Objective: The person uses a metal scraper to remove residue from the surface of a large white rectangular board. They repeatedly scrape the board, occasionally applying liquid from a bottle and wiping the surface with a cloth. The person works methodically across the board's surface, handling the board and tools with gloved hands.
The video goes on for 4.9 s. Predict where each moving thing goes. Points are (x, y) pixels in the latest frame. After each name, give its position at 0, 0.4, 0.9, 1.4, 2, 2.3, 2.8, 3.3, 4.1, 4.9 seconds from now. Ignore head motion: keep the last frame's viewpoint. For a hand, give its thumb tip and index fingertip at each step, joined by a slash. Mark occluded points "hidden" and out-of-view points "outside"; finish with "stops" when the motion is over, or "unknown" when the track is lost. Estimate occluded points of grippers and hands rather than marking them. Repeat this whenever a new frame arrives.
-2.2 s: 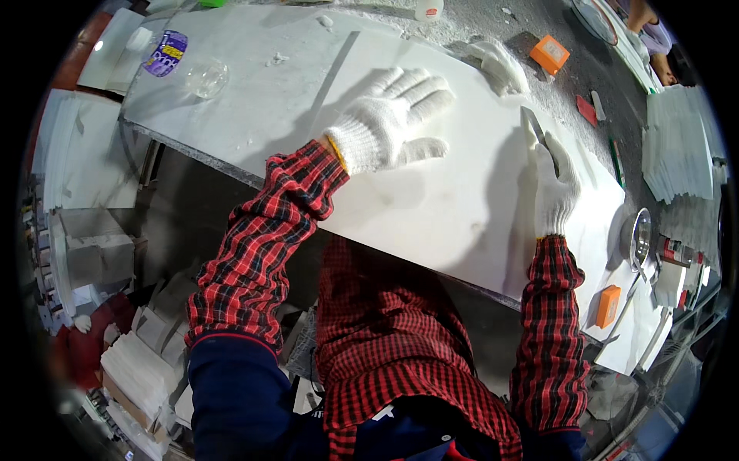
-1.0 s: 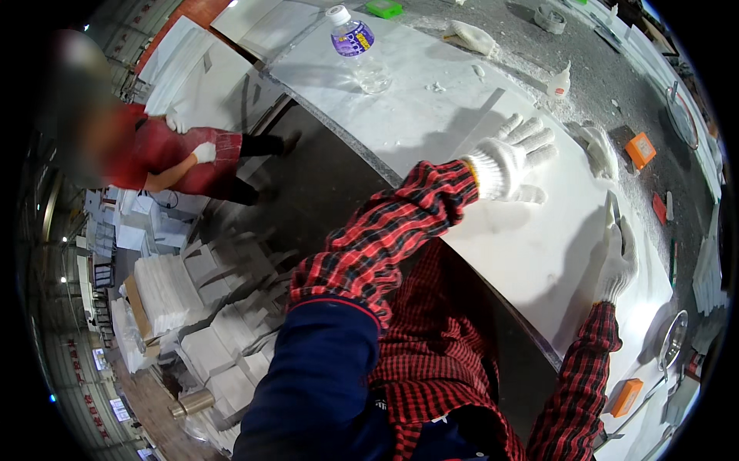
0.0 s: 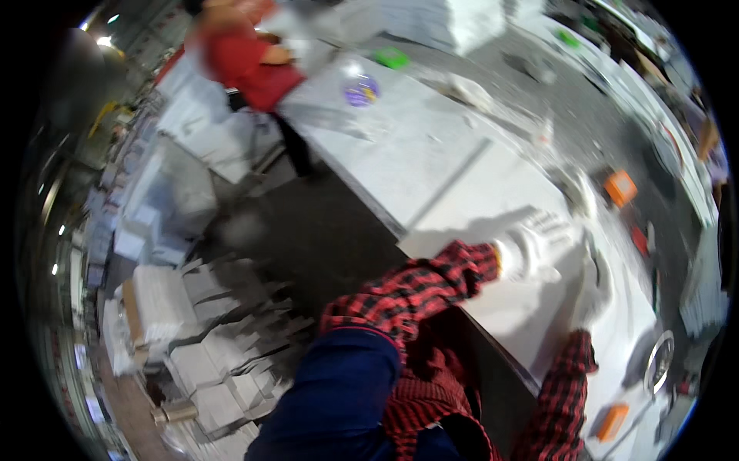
metal scraper blade: (590, 248) (583, 242) (584, 243) (584, 244) (584, 244) (584, 243) (591, 241) (554, 238) (579, 264) (570, 268)
left hand: (553, 273)/(568, 231) (554, 260)/(564, 223) (555, 248)/(558, 210) (555, 239)/(556, 203) (542, 231)/(541, 198) (542, 239)/(541, 208) (509, 215)/(516, 203) (492, 273)/(511, 265) (523, 272)/(523, 222) (548, 244)/(550, 231)
right hand: (589, 259)/(593, 248) (586, 260)/(592, 251) (583, 261)/(590, 252) (584, 262)/(592, 253) (582, 261)/(590, 252) (583, 261)/(590, 251) (584, 264)/(592, 253) (550, 266)/(558, 251) (574, 290)/(581, 277) (566, 295)/(570, 280)

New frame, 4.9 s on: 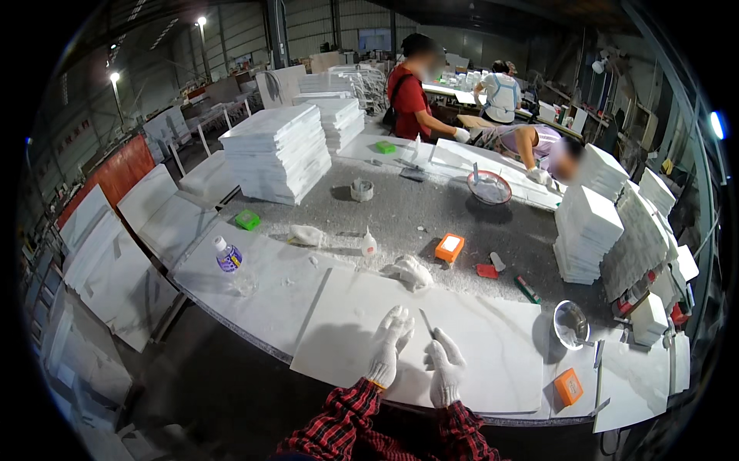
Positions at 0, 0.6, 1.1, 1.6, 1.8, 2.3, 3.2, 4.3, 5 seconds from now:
metal scraper blade: (427, 324) (411, 301) (390, 350) (368, 368) (363, 375) (364, 345) (370, 372) (419, 371) (420, 371)
left hand: (399, 318)/(401, 308) (388, 358)/(404, 348) (385, 353)/(387, 349) (369, 363)/(372, 365) (360, 372)/(364, 373) (332, 367)/(337, 369) (379, 384)/(385, 386) (418, 392)/(416, 382) (415, 388)/(416, 383)
right hand: (433, 342)/(435, 331) (416, 317)/(418, 306) (405, 368)/(409, 352) (377, 385)/(377, 368) (371, 387)/(372, 375) (371, 360)/(366, 358) (383, 397)/(379, 400) (588, 418)/(597, 416) (590, 403)/(605, 400)

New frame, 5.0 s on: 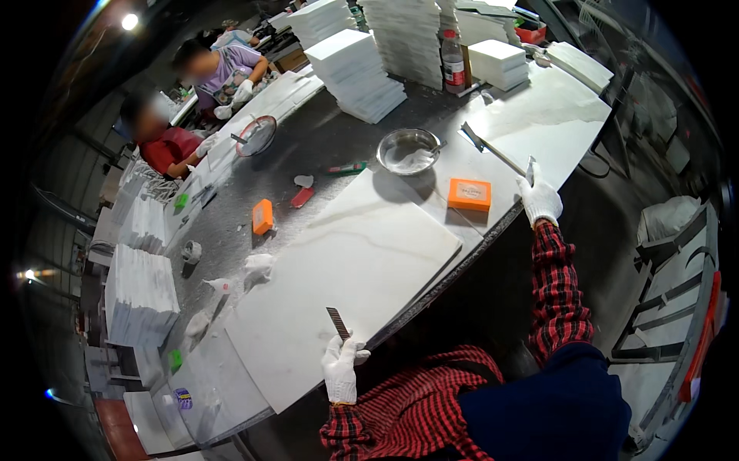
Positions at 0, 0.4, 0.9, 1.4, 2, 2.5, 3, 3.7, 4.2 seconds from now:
metal scraper blade: (338, 324) (336, 322) (341, 320) (343, 317) (340, 314) (333, 312) (335, 305) (336, 309) (331, 312)
metal scraper blade: (433, 151) (433, 151) (433, 151) hidden hidden (332, 295) (330, 321) (359, 256) (341, 328)
left hand: (348, 340)/(349, 332) (346, 338)/(349, 332) (350, 336)/(354, 331) (353, 332)/(360, 329) (348, 333)/(357, 331) (339, 328)/(347, 331) (342, 330)/(347, 330) (337, 334)/(332, 328) (320, 337)/(309, 324)
right hand: (519, 179)/(533, 161) (518, 176)/(533, 158) (512, 167)/(524, 152) (443, 144)/(446, 146) (429, 167)/(427, 166) (352, 289)/(351, 290) (352, 308)/(352, 309) (376, 263)/(374, 269) (361, 320)/(365, 326)

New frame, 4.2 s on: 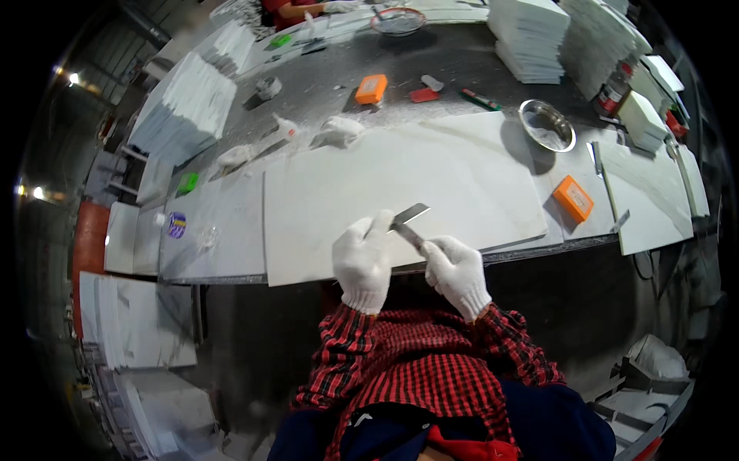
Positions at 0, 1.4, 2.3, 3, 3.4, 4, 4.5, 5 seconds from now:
large white marble board: (402, 198) (402, 198) (387, 197) (392, 206) stops
metal scraper blade: (409, 214) (387, 228) (346, 163) (327, 192) (327, 192) (331, 191) (305, 185) (304, 189)
left hand: (379, 232)/(381, 213) (388, 255)/(398, 249) (296, 277)/(273, 266) (303, 212)/(289, 185) (276, 207)/(276, 189) (303, 220)/(303, 198) (276, 212)/(266, 195) (274, 211)/(266, 195)
right hand: (432, 240)/(427, 247) (522, 166)/(521, 152) (342, 174)/(341, 180) (335, 202)/(333, 192) (334, 202)/(334, 193) (339, 199)/(342, 190) (316, 188)/(312, 179) (317, 191)/(313, 185)

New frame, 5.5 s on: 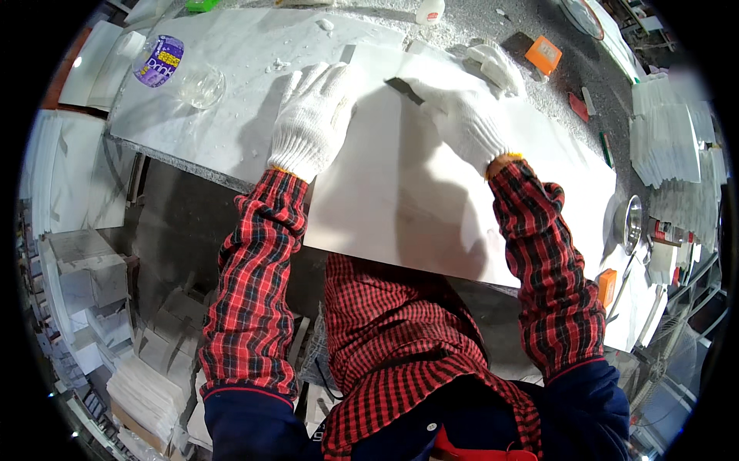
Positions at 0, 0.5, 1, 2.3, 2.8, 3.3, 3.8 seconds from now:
metal scraper blade: (405, 91) (411, 83) (420, 79) (448, 131) (440, 122) (424, 110) (421, 110)
left hand: (350, 98)/(350, 69) (352, 98)/(347, 68) (352, 98)/(349, 68) (362, 120)/(367, 92) (384, 88)/(399, 64) (387, 104)/(413, 84) (385, 108)/(413, 92)
right hand: (435, 105)/(418, 86) (432, 101)/(417, 78) (450, 99)/(432, 78) (452, 157)/(445, 154) (457, 140)/(453, 131) (445, 126)/(430, 109) (446, 127)/(431, 110)

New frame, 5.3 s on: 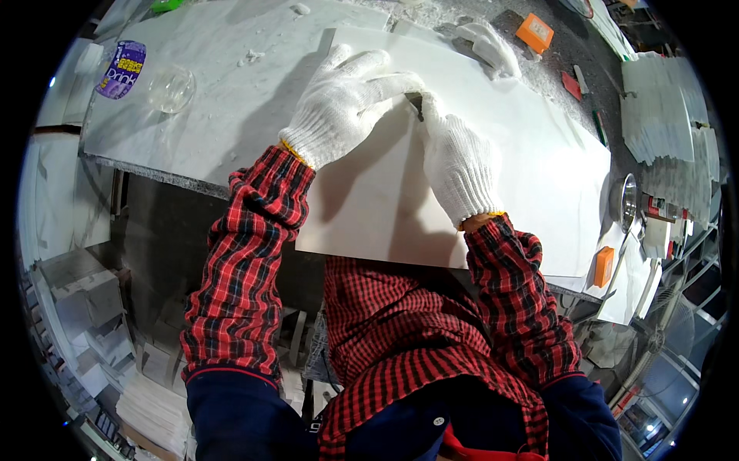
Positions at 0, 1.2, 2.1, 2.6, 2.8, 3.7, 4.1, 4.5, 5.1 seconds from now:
metal scraper blade: (417, 105) (426, 114) (426, 101) (415, 103) (417, 106) (416, 117) (396, 141) (376, 167) (438, 180)
left hand: (393, 98)/(413, 83) (403, 100)/(426, 90) (395, 97)/(424, 80) (393, 95)/(413, 83) (392, 97)/(414, 87) (387, 102)/(417, 93) (383, 99)/(415, 88) (360, 71)/(377, 42) (414, 221)/(425, 187)
right hand: (430, 133)/(434, 109) (423, 137)/(437, 122) (440, 128)/(433, 99) (435, 135)/(428, 106) (427, 139)/(428, 106) (417, 147)/(427, 124) (398, 162)/(398, 134) (391, 196)/(390, 165) (440, 217)/(453, 174)

